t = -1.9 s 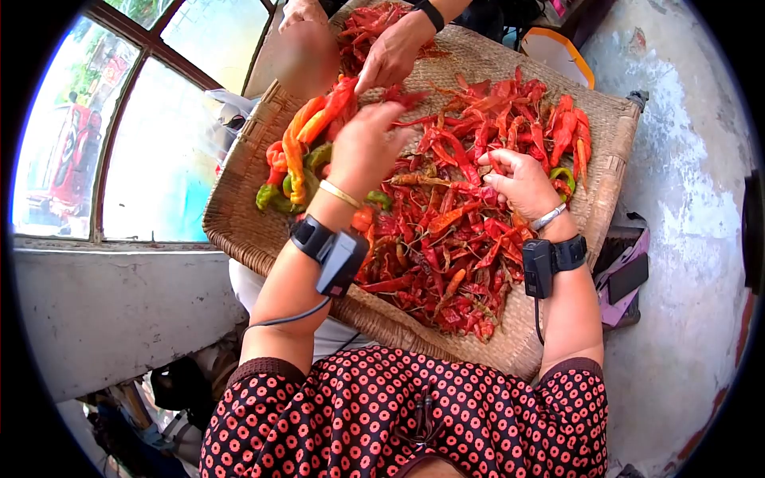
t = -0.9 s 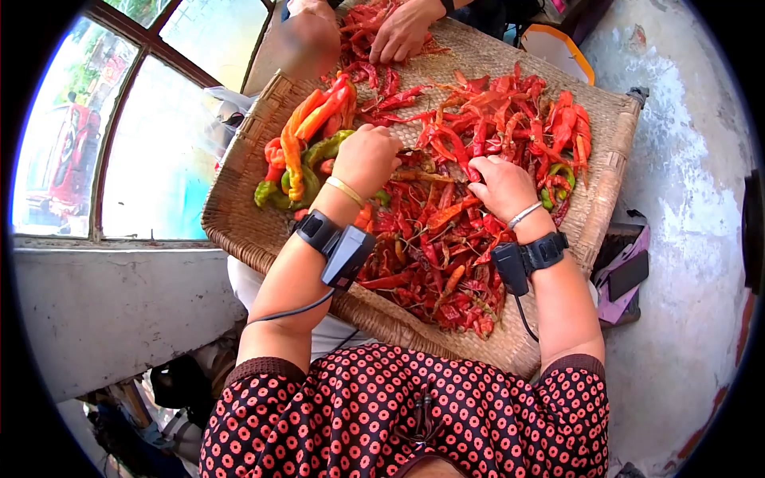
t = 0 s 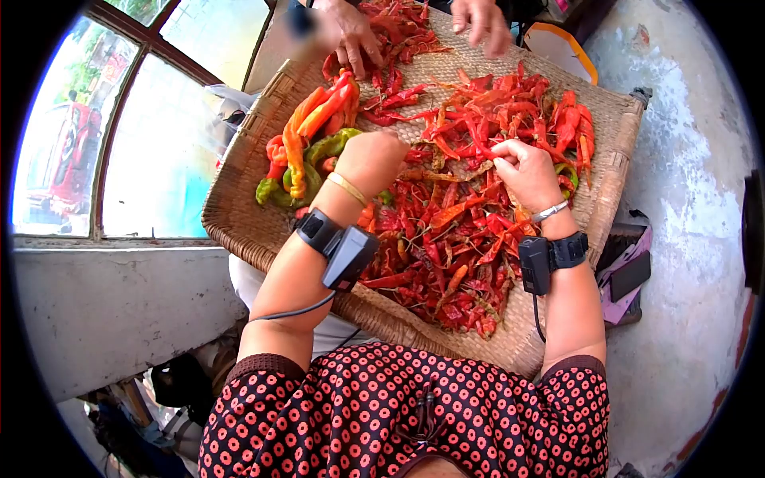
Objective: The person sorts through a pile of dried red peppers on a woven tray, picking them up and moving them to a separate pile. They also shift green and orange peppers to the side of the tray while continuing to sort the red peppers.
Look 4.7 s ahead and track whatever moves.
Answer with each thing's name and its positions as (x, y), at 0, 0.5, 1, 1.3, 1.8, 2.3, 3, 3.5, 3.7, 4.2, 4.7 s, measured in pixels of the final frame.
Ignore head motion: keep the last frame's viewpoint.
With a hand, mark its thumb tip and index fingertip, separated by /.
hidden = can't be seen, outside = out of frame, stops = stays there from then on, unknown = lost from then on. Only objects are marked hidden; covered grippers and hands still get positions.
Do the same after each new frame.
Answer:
dried red pepper: (416, 154) (419, 153) (393, 89) (394, 82) (394, 82) hidden hidden hidden hidden hidden hidden
dried red pepper: hidden hidden hidden hidden (423, 174) (413, 149) hidden hidden hidden hidden hidden
slender dried red pepper: hidden hidden hidden hidden hidden hidden (448, 171) (411, 92) (422, 72) (422, 72) hidden
left hand: (394, 160)/(400, 149) (413, 159)/(414, 149) (374, 98)/(368, 84) (403, 158)/(415, 149) (417, 174)/(407, 164) (419, 135)/(422, 128) (443, 166)/(454, 141) (405, 122)/(399, 96) (430, 158)/(440, 118) (429, 171)/(441, 158) (427, 179)/(424, 174)
right hand: (499, 155)/(495, 149) (497, 159)/(493, 151) (493, 162)/(488, 155) (488, 166)/(484, 160) (487, 168)/(481, 162) (493, 161)/(489, 155) (477, 185)/(472, 178) (498, 149)/(507, 123) (495, 148)/(504, 115) (471, 184)/(469, 168) (491, 176)/(498, 170)

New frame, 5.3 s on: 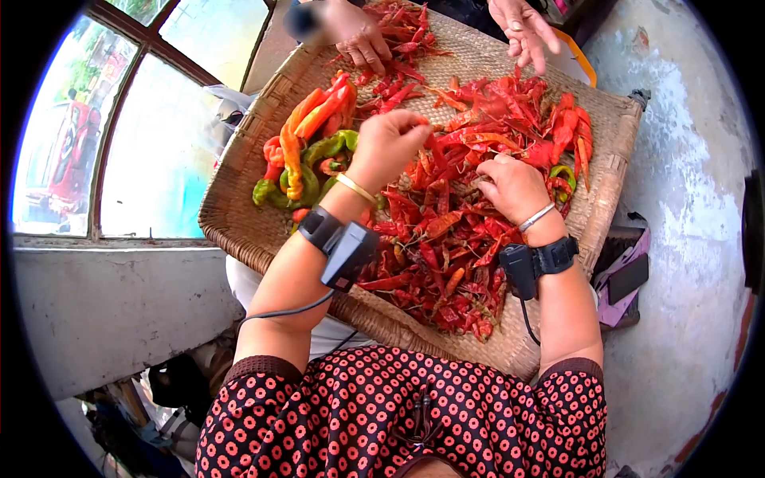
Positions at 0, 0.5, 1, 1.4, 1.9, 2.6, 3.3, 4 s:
dried red pepper: hidden hidden (448, 162) (450, 170) (399, 95) (398, 96) hidden hidden
dried red pepper: hidden hidden hidden hidden hidden (471, 183) (403, 93) (398, 98)
left hand: (427, 126)/(424, 126) (425, 146)/(418, 118) (425, 171)/(414, 167) (443, 175)/(448, 161) (399, 111)/(376, 91) (463, 193)/(466, 174) (397, 109)/(392, 95) (473, 193)/(469, 198)
right hand: (483, 181)/(485, 172) (491, 154)/(494, 128) (486, 175)/(485, 164) (486, 176)/(483, 160) (496, 188)/(493, 165) (482, 181)/(478, 173) (498, 187)/(506, 175) (476, 163)/(477, 158)

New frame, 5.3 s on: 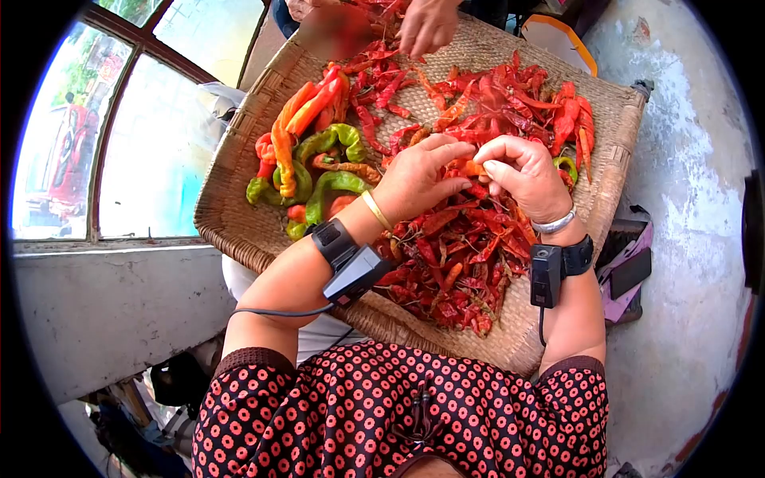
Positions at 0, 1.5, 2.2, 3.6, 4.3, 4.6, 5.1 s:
orange-red pepper: (471, 168) (425, 62) (425, 62) (425, 62) (425, 62) (425, 62) hidden
dried red pepper: hidden (450, 153) (469, 154) (404, 60) (404, 60) (404, 60) hidden
long orange pepper: hidden hidden hidden (468, 166) (478, 167) (391, 80) hidden
left hand: (464, 180)/(468, 149) (438, 149)/(437, 146) (466, 171)/(470, 155) (384, 91)/(373, 83) (460, 176)/(461, 164) (400, 94)/(409, 98) (439, 164)/(439, 146)
right hand: (485, 162)/(477, 162) (491, 145)/(488, 140) (468, 159)/(465, 159) (494, 169)/(497, 152) (480, 173)/(473, 161) (491, 151)/(489, 136) (477, 161)/(482, 157)

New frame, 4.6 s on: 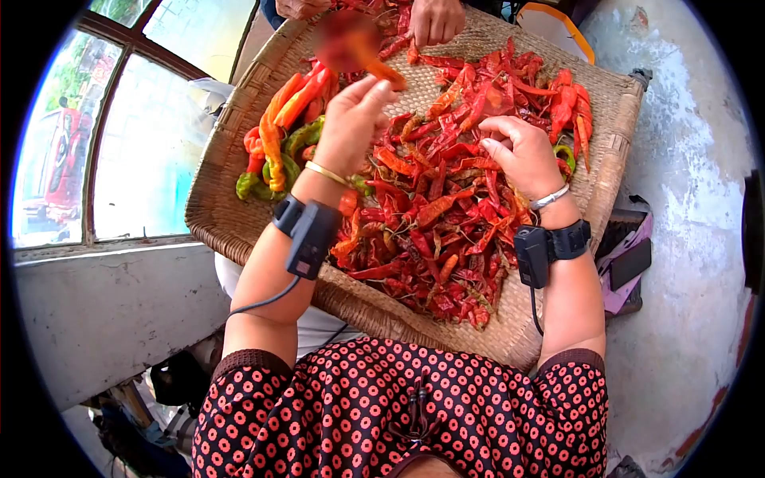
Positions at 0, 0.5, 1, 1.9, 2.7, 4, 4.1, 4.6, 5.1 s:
bright red pepper: hidden (454, 153) (460, 140) (427, 106) hidden hidden hidden hidden hidden
dried red pepper: hidden hidden hidden (445, 156) (401, 77) hidden hidden hidden hidden
dried red pepper: hidden hidden hidden hidden hidden (371, 38) (354, 44) hidden hidden
dried red pepper: hidden hidden hidden hidden hidden hidden hidden (466, 143) (413, 133)
left hand: (389, 82)/(399, 86) (432, 154)/(432, 136) (451, 156)/(450, 120) (427, 116)/(429, 122) (384, 90)/(386, 77) (404, 67)/(406, 72) (386, 58)/(388, 63) (458, 149)/(461, 149) (416, 110)/(419, 105)
right hand: (486, 140)/(484, 124) (471, 150)/(477, 146) (486, 134)/(488, 131) (446, 170)/(447, 161) (486, 125)/(491, 99) (506, 114)/(500, 100) (498, 120)/(495, 104) (492, 129)/(472, 122) (500, 159)/(508, 133)

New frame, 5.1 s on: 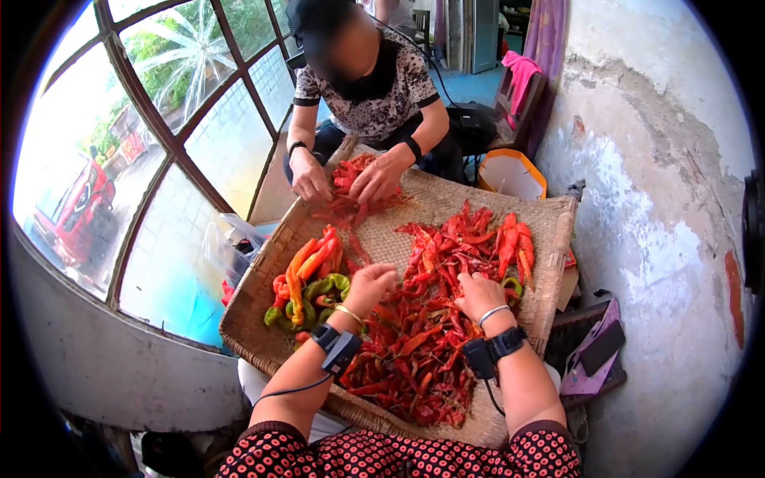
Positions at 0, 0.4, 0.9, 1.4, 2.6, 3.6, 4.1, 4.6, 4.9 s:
dried red pepper: hidden (432, 283) (427, 306) (374, 243) hidden hidden hidden hidden hidden
left hand: (395, 270)/(398, 266) (417, 292)/(419, 274) (417, 303)/(418, 291) (361, 241)/(347, 231) (393, 263)/(395, 257) (399, 273)/(399, 270) (409, 291)/(410, 285) (408, 281)/(409, 262) (401, 280)/(405, 274)
right hand: (459, 298)/(464, 278) (443, 294)/(442, 282) (431, 303)/(433, 303) (439, 289)/(438, 285) (446, 302)/(442, 292) (429, 305)/(426, 283) (427, 302)/(422, 283) (433, 289)/(431, 283) (436, 284)/(431, 273)

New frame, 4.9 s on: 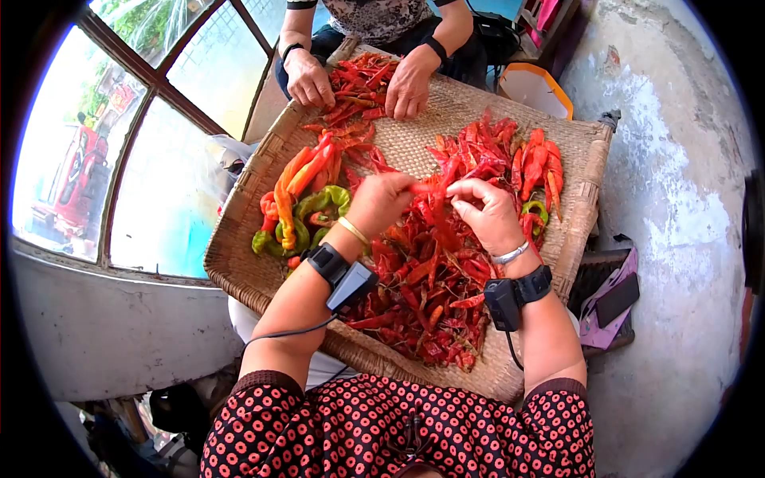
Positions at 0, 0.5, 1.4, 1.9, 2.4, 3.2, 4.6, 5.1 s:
long bright red pepper: (426, 188) (396, 133) (396, 133) (396, 133) (396, 133) hidden hidden hidden
dried red pepper: hidden hidden (435, 222) (382, 145) (365, 145) hidden hidden hidden
long bright red pepper: hidden hidden (445, 183) (445, 183) (441, 183) (379, 159) (387, 164) (387, 164)
left hand: (412, 194)/(416, 187) (443, 221)/(450, 194) (430, 214)/(431, 202) (357, 142)/(360, 135) (432, 206)/(434, 184) (352, 143)/(347, 130) (412, 241)/(410, 225) (421, 247)/(431, 227)
right hand: (455, 201)/(450, 187) (459, 192)/(459, 170) (448, 235)/(452, 229) (457, 197)/(460, 187) (441, 219)/(440, 208) (432, 230)/(430, 222) (463, 225)/(464, 219) (450, 203)/(451, 195)

